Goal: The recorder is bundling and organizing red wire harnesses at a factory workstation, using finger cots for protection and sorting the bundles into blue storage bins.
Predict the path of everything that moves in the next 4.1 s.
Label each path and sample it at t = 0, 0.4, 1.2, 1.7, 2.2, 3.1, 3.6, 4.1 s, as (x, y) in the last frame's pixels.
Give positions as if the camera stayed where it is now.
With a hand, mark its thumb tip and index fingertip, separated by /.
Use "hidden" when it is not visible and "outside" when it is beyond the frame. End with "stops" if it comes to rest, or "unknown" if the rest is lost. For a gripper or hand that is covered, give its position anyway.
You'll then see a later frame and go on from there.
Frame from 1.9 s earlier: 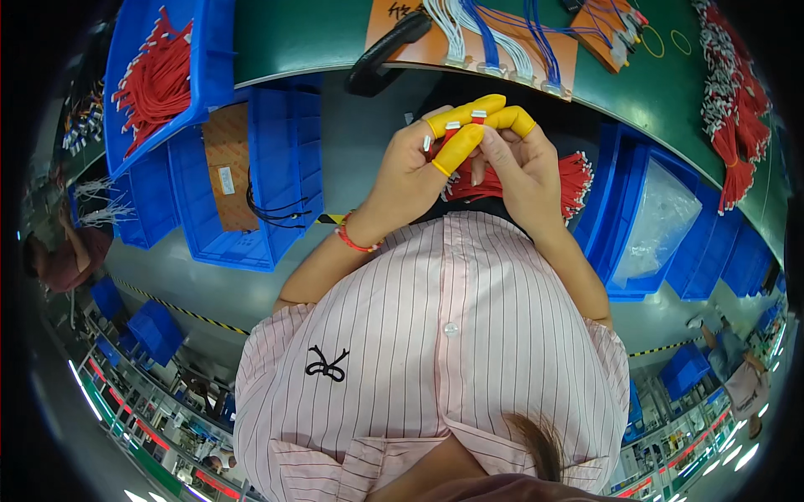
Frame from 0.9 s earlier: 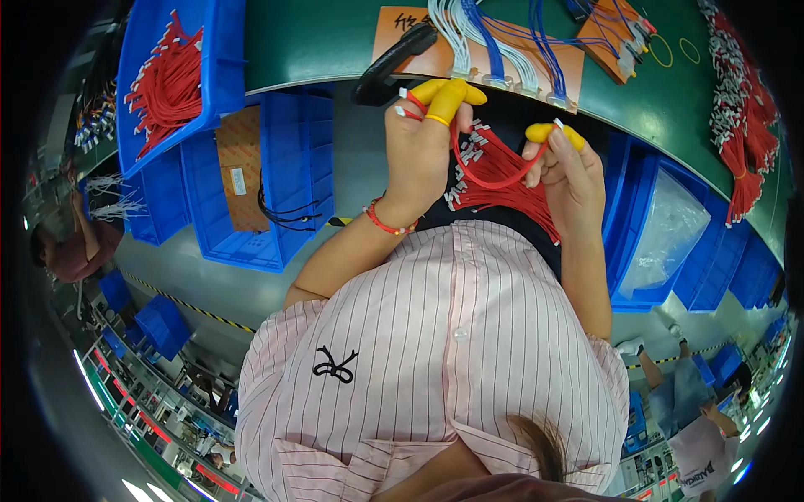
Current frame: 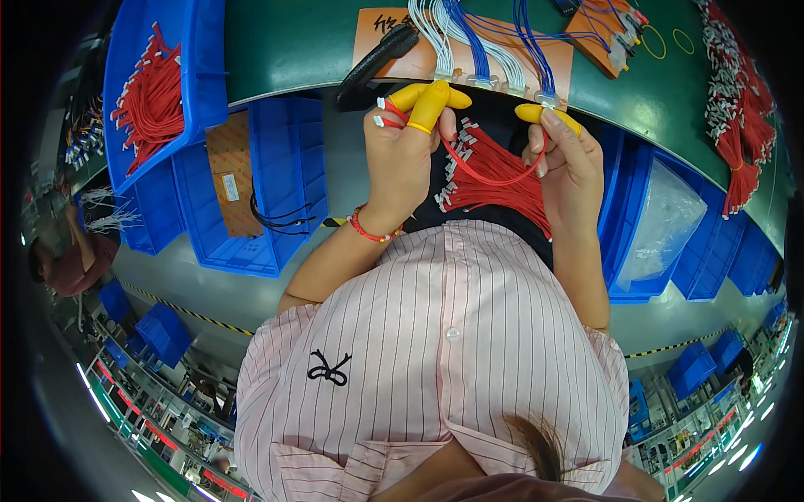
bunch of red wire harnesses: (392, 115) (391, 109) (407, 122) (417, 165) (405, 114) (386, 116) (390, 108) (402, 95)
red wire harness: (495, 182) (490, 179) (506, 182) (476, 231) hidden hidden hidden hidden
red wire harness: hidden hidden hidden (501, 140) (505, 154) (489, 169) (488, 177) (496, 168)
left hand: (436, 90)/(461, 100) (435, 88)/(462, 94) (444, 98)/(469, 128) (466, 158)/(483, 156) (439, 100)/(468, 107) (413, 104)/(447, 96) (415, 94)/(454, 91) (433, 85)/(468, 95)
right hand: (555, 115)/(529, 112) (558, 117)/(530, 113) (502, 144)/(504, 141) (511, 148)/(511, 141) (554, 162)/(544, 152) (552, 113)/(531, 108) (557, 111)/(535, 105) (507, 137)/(506, 127)

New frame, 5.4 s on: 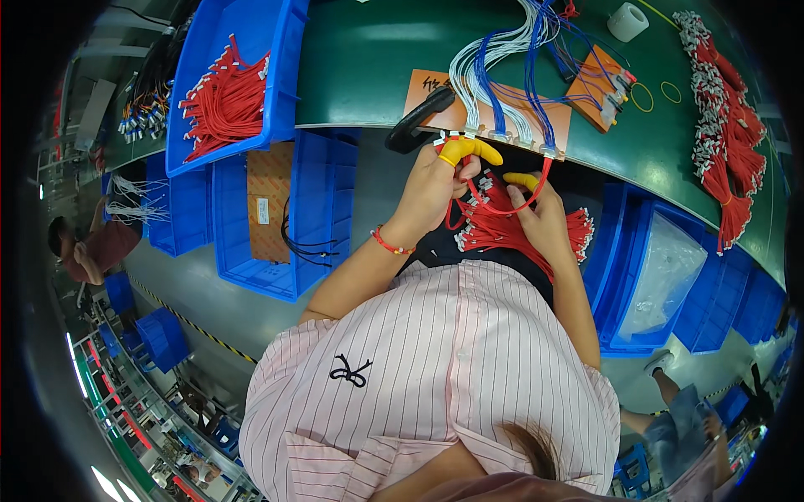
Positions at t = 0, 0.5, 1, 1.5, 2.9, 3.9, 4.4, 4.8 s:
bunch of red wire harnesses: (442, 147) (443, 144) (443, 148) (439, 149) (418, 159) (416, 152) (415, 159) (383, 150)
red wire harness: (505, 212) (508, 215) (505, 211) (501, 214) (472, 204) (472, 197) (470, 205) (498, 187)
left hand: (460, 142)/(481, 158) (460, 141)/(488, 151) (466, 135)/(490, 150) (463, 141)/(486, 148) (433, 146)/(455, 142) (422, 128)/(443, 127) (426, 138)/(449, 137) (406, 141)/(426, 122)
right hand: (513, 190)/(513, 179) (518, 188)/(517, 177) (559, 172)/(534, 167) (553, 163)/(535, 159) (528, 156)/(505, 157) (516, 163)/(494, 163) (520, 154)/(495, 159) (472, 196)/(454, 202)

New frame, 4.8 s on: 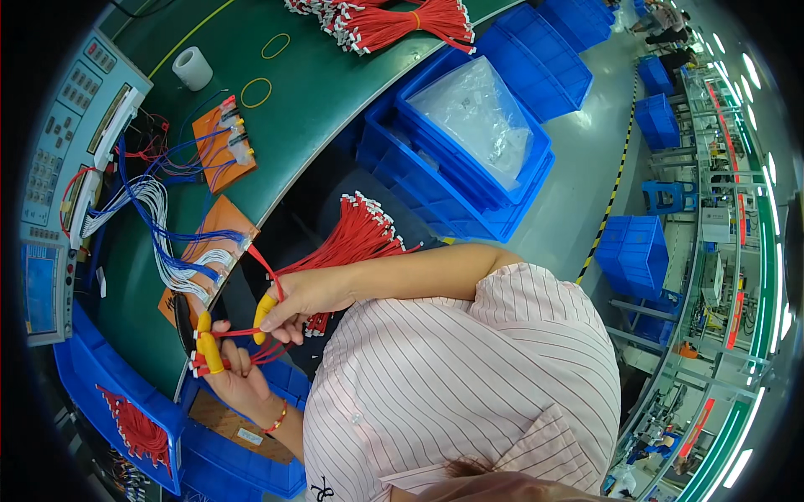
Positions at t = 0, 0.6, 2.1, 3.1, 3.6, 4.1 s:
bunch of red wire harnesses: (207, 364) (213, 374) (224, 328) (222, 315) (260, 355) (242, 354)
red wire harness: (274, 286) (275, 303) (284, 301) (288, 292) (282, 298) hidden
left hand: (206, 345)/(202, 316) (219, 351)/(213, 329) (223, 302)/(240, 291) (222, 294)/(242, 281) (264, 335)/(288, 340) (243, 327)/(242, 305)
right hand: (262, 323)/(267, 335) (320, 325)/(281, 272) (313, 285)/(295, 252) (300, 259)/(301, 254) (293, 238)/(291, 240) (272, 321)/(267, 306)

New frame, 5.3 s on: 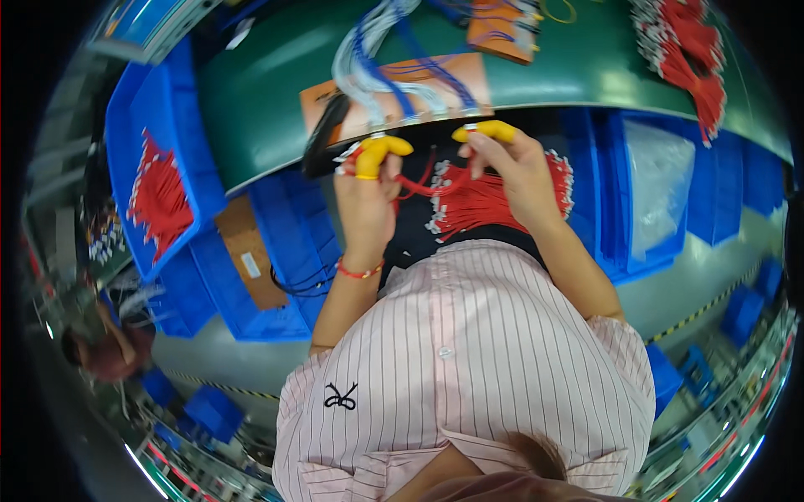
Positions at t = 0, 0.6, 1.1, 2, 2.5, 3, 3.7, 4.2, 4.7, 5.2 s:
bunch of red wire harnesses: (353, 161) (355, 156) (354, 159) (353, 155) (376, 159) (395, 180) (366, 158) (359, 153) (326, 188) (350, 179)
red wire harness: (433, 191) (446, 197) (450, 201) (451, 193) (455, 195) hidden hidden hidden hidden hidden
red wire harness: hidden hidden hidden hidden (469, 147) (434, 167) (459, 180) (455, 195) stops
left hand: (373, 145)/(394, 146) (374, 139)/(399, 139) (375, 143)/(397, 138) (377, 138)/(408, 139) (390, 139)/(419, 149) (420, 166)/(437, 157) (386, 142)/(407, 144) (378, 137)/(403, 135) (345, 171)/(373, 160) (365, 165)/(383, 157)
right hand: (475, 139)/(462, 135) (478, 133)/(465, 130) (483, 123)/(468, 126) (474, 167)/(470, 159) (483, 152)/(476, 149) (453, 166)/(445, 159) (521, 138)/(501, 130) (485, 128)/(468, 133) (483, 121)/(469, 129) (491, 115)/(470, 123)

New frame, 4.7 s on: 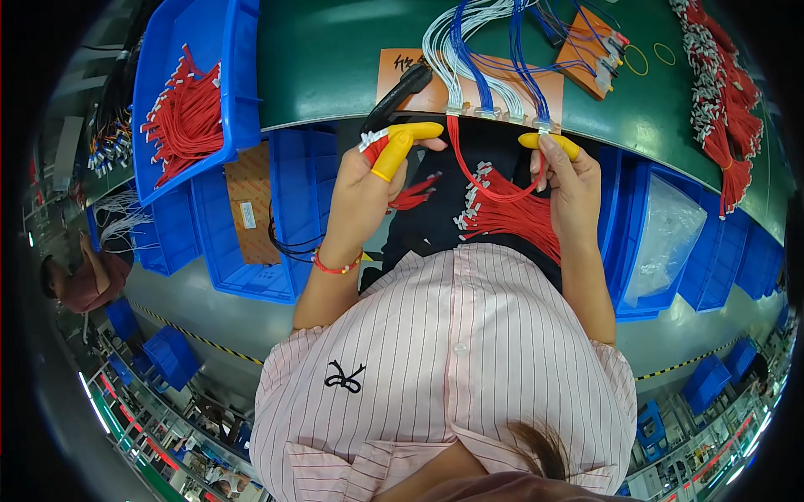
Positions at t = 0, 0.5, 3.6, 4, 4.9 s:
bunch of red wire harnesses: (378, 152) (400, 151) (422, 139) (423, 134) (426, 148)
red wire harness: hidden hidden (456, 172) (458, 170) (509, 187)
left hand: (405, 140)/(434, 139) (422, 141)/(438, 140) (448, 129)/(464, 133) (450, 131)/(465, 126) (452, 144)/(474, 150)

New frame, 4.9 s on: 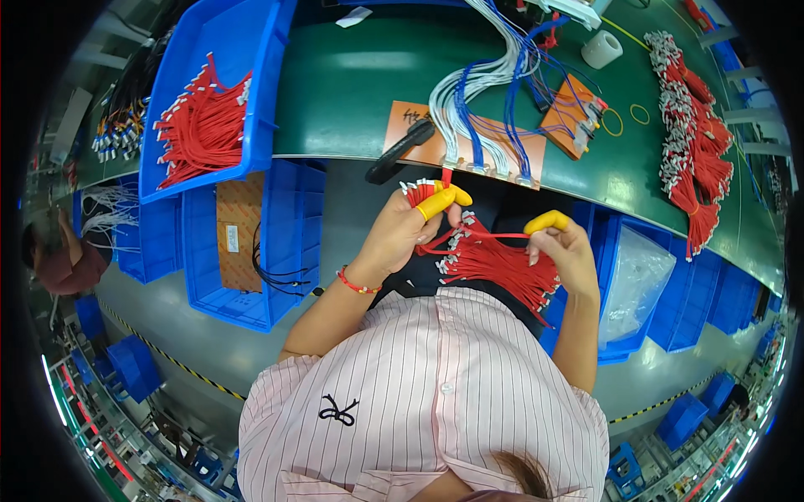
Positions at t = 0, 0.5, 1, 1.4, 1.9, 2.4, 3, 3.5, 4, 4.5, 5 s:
bunch of red wire harnesses: (421, 195) (411, 209) (397, 212) (407, 186) (421, 182) (420, 190) (422, 180) (426, 187) (436, 203) (424, 183) (421, 182)
red wire harness: (490, 235) (471, 226) (474, 239) (476, 229) (481, 227) (484, 233) (488, 229) (487, 236) (495, 225) (486, 235) (487, 224)
red wire harness: hidden hidden hidden hidden hidden hidden hidden (498, 215) (486, 194) (502, 195) (523, 207)
left hand: (444, 193)/(462, 200) (428, 195)/(434, 187) (410, 199)/(414, 188) (427, 175)/(446, 178) (444, 173)/(458, 197) (441, 181)/(460, 197) (442, 174)/(457, 191) (443, 165)/(470, 182) (454, 191)/(471, 218) (442, 174)/(462, 196) (436, 175)/(457, 194)
right hand: (533, 235)/(527, 227) (523, 199)/(502, 194) (526, 192)/(504, 195) (528, 193)/(505, 195) (485, 232)/(490, 227) (490, 227)/(493, 228) (487, 229)/(491, 225) (505, 219)/(499, 209) (496, 200)/(487, 192) (508, 206)/(501, 199) (516, 212)/(512, 203)

